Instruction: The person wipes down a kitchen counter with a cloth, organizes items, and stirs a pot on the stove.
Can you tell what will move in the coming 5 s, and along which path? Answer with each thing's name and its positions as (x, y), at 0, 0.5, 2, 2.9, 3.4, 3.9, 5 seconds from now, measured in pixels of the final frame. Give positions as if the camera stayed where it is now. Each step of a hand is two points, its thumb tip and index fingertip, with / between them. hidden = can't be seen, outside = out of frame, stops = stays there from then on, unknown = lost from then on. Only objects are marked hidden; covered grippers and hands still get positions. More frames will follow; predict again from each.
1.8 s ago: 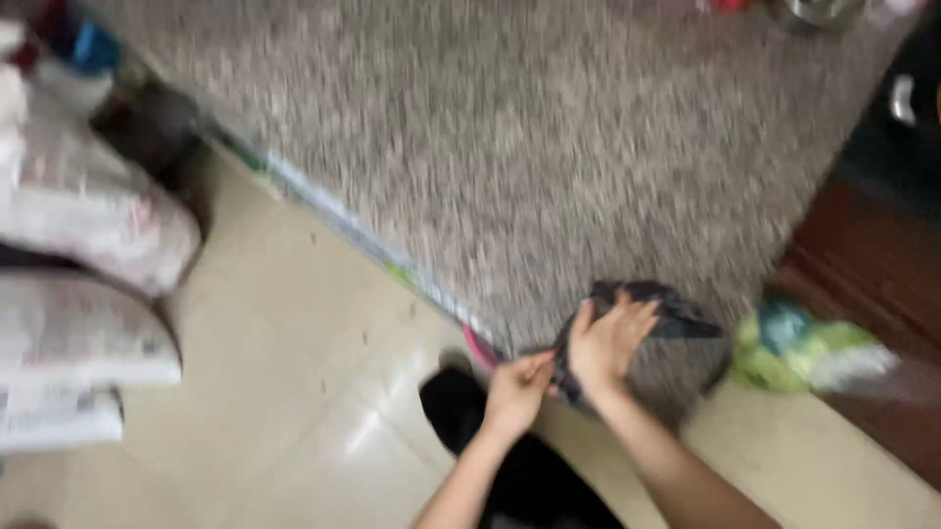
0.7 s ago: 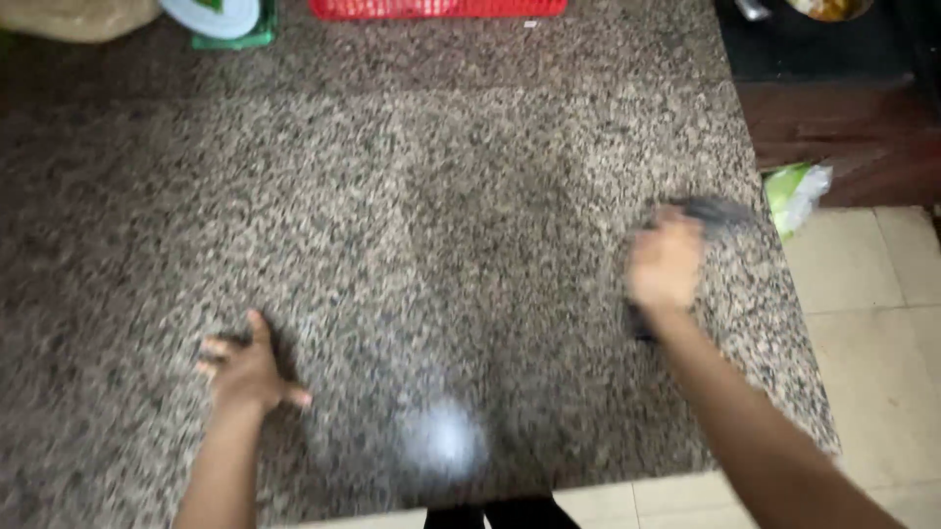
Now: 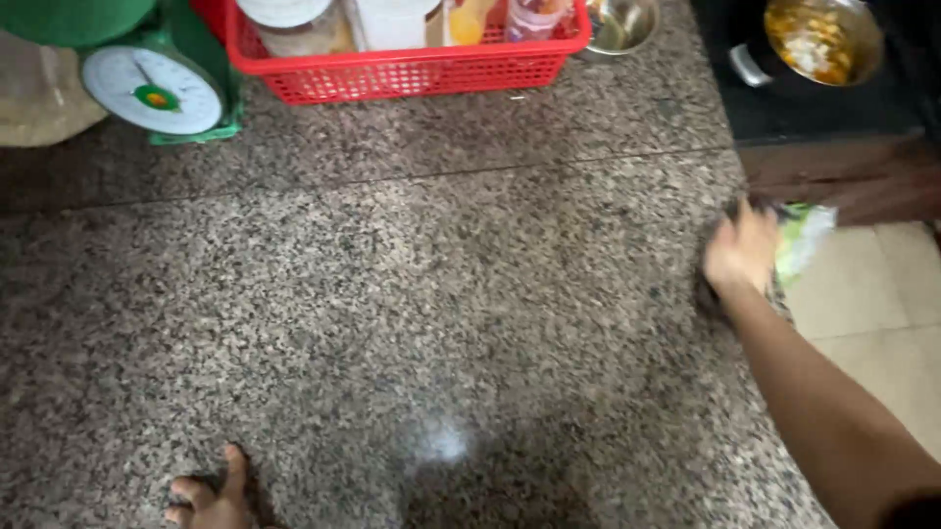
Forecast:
dark wiping cloth: (732, 242) (395, 414) (458, 522) (133, 341) (410, 303) outside outside
left hand: (246, 478)/(228, 444) (283, 525)/(218, 447) outside outside outside outside outside
right hand: (707, 230)/(723, 213) (431, 458)/(414, 439) (427, 504)/(445, 487) (154, 364)/(131, 370) (368, 299)/(406, 275) outside outside

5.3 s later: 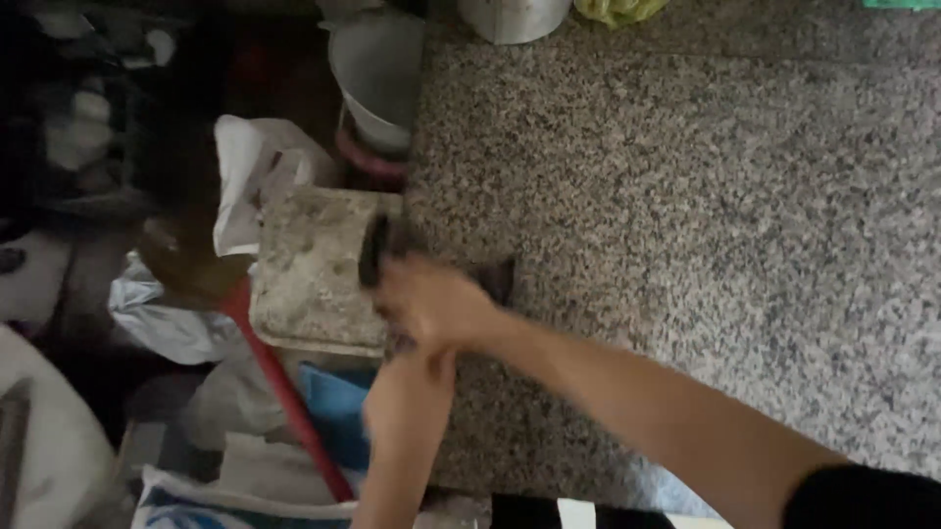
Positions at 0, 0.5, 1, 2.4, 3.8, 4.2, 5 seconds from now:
dark wiping cloth: (419, 267) (626, 423) (901, 447) (460, 268) (669, 50) outside (754, 399)
left hand: (437, 348)/(425, 353) (505, 416)/(467, 410) (502, 395)/(451, 364) (447, 262)/(412, 225) (494, 272)/(469, 205) (482, 267)/(455, 205) (667, 358)/(638, 268)
right hand: (393, 312)/(374, 291) (618, 484)/(600, 444) (848, 484)/(851, 443) (434, 322)/(432, 294) (639, 79)/(649, 50) outside (701, 450)/(711, 402)

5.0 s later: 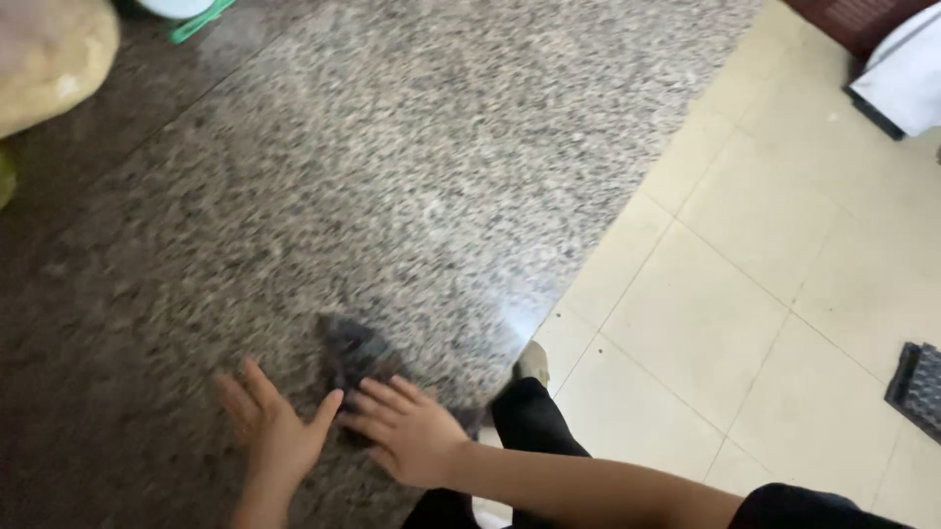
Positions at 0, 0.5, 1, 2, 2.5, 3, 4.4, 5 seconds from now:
dark wiping cloth: (375, 375) (605, 134) (551, 168) (466, 163) (429, 33) (386, 125) (590, 75) outside
left hand: (331, 396)/(244, 366) (414, 324)/(330, 294) (418, 304)/(329, 287) (351, 262)/(293, 283) (373, 239)/(262, 236) (385, 218)/(263, 216) (576, 185)/(534, 178) (610, 112)/(556, 112)
right hand: (378, 451)/(351, 414) (600, 153)/(595, 127) (556, 199)/(541, 189) (461, 193)/(445, 184) (422, 61)/(405, 37) (388, 145)/(375, 145) (600, 98)/(585, 84) (707, 11)/outside

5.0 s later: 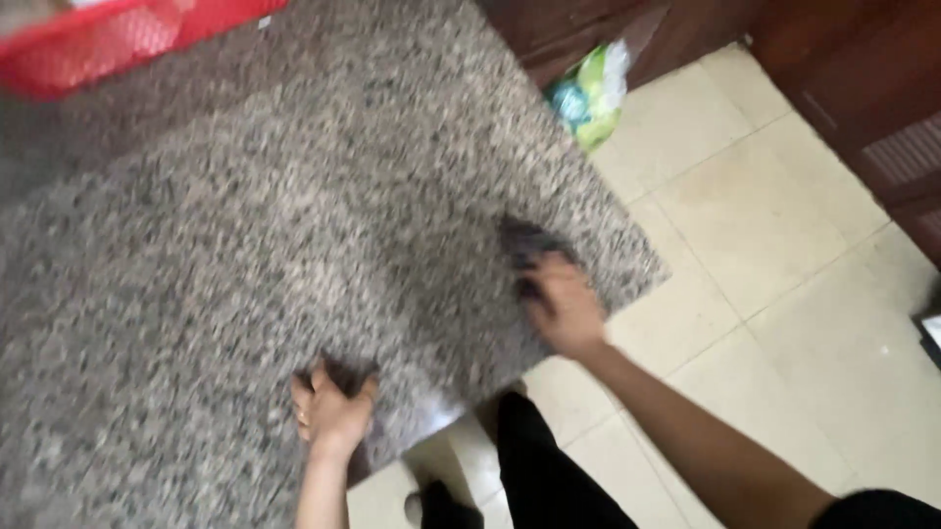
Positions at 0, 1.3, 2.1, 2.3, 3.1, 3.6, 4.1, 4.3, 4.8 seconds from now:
dark wiping cloth: (538, 259) (465, 184) (622, 257) (622, 257) hidden hidden hidden hidden hidden
left hand: (373, 384)/(312, 359) (410, 307)/(347, 273) (756, 316)/(722, 283) (817, 223)/(794, 224) outside outside outside outside outside
right hand: (531, 305)/(527, 276) (473, 218)/(451, 214) (805, 274)/(799, 276) (856, 217)/(838, 199) outside outside outside outside outside

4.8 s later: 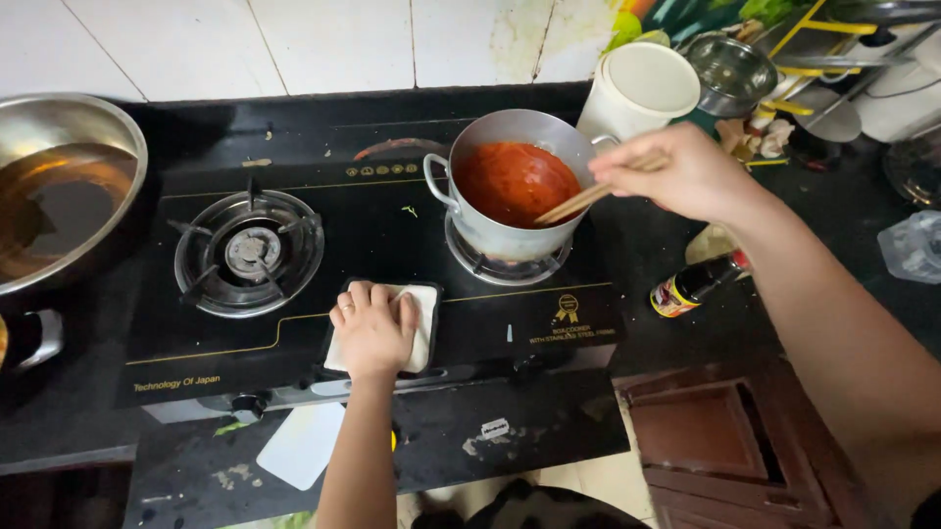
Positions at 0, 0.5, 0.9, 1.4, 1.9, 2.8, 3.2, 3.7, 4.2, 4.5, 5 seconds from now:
white square pot holder: (385, 328) (385, 328) (385, 328) (383, 331) (398, 280) (447, 190) (445, 202) (433, 214) (379, 321) stops
pair of wooden chopsticks: (595, 193) (526, 207) (527, 197) (508, 190) (516, 198) (530, 153) (544, 185) (551, 182) (567, 186) (568, 212) (526, 215)
left hand: (413, 298)/(391, 302) (411, 302)/(391, 305) (409, 303)/(389, 306) (405, 304)/(387, 303) (383, 259)/(375, 268) (439, 155)/(430, 176) (437, 171)/(421, 192) (429, 185)/(403, 204) (390, 298)/(358, 295) stops
right hand: (607, 177)/(598, 155) (535, 208)/(511, 196) (526, 183)/(502, 182) (518, 177)/(494, 174) (533, 196)/(506, 195) (545, 165)/(519, 167) (561, 186)/(533, 188) (571, 187)/(543, 190) (578, 193)/(551, 196) (558, 201)/(539, 202) (536, 206)/(510, 209)

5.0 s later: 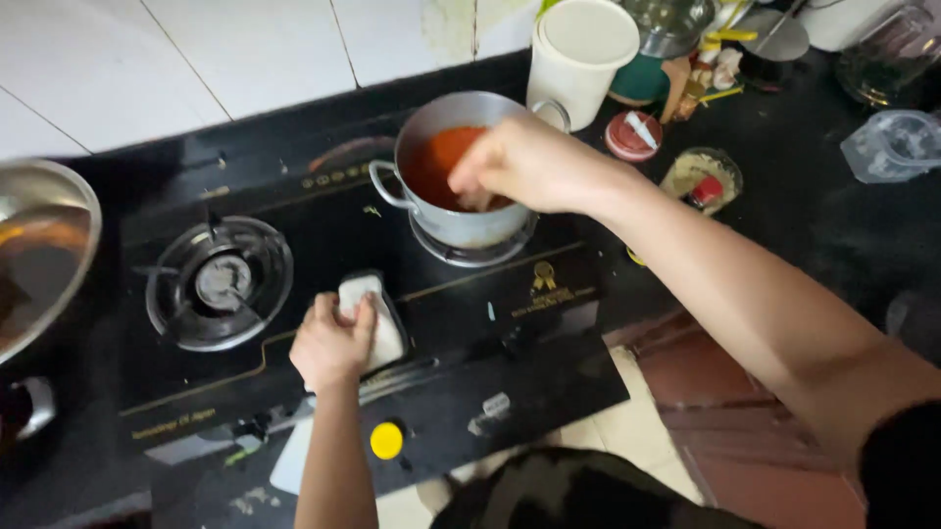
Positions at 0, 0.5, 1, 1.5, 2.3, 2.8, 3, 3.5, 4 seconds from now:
pair of wooden chopsticks: (481, 188) (459, 170) (455, 189) (440, 178) (427, 161) (427, 152) (428, 166) (444, 153) (469, 147)
right hand: (482, 176)/(458, 185) (470, 161)/(446, 171) (455, 175)/(433, 184) (442, 163)/(422, 169) (434, 148)/(429, 153) (426, 144)/(428, 161) (430, 146)/(438, 165) (448, 143)/(452, 163) (477, 138)/(483, 161)

